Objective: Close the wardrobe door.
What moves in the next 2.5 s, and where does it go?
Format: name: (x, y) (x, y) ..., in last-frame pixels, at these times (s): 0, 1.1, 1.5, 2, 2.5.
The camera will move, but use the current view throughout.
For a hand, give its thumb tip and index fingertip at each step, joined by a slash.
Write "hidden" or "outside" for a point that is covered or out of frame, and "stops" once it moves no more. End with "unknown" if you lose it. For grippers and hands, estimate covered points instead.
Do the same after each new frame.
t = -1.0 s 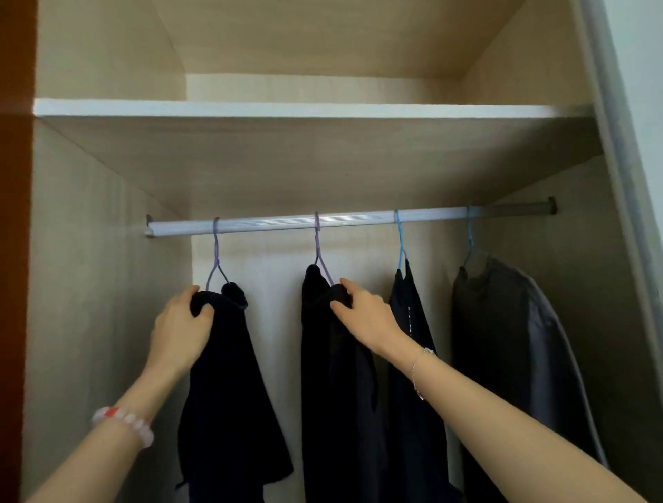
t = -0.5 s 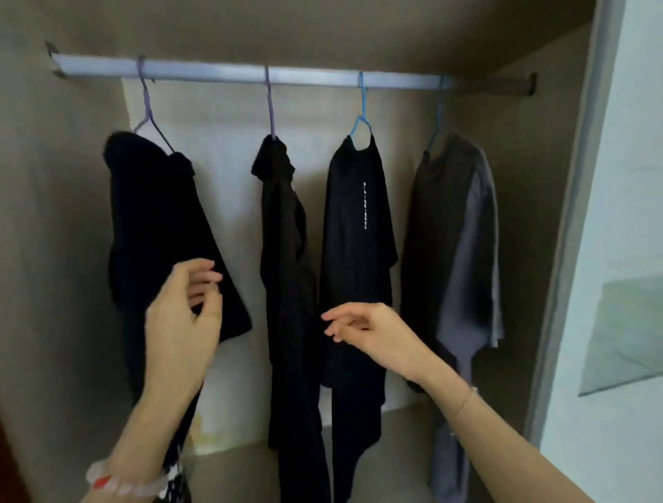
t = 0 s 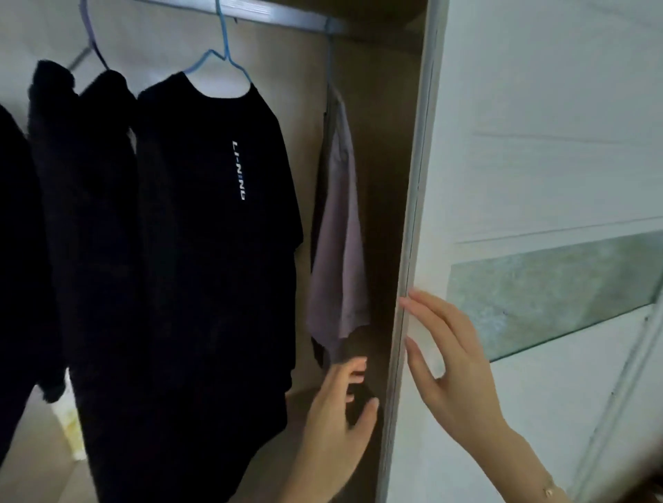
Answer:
white sliding wardrobe door: (534, 254) (443, 260) (252, 272) (1, 288) outside
left hand: (385, 392)/(378, 352) (370, 376)/(336, 340) (160, 450)/(58, 412) outside outside
right hand: (411, 334)/(407, 294) (350, 347)/(361, 287) (216, 388)/(200, 338) outside outside

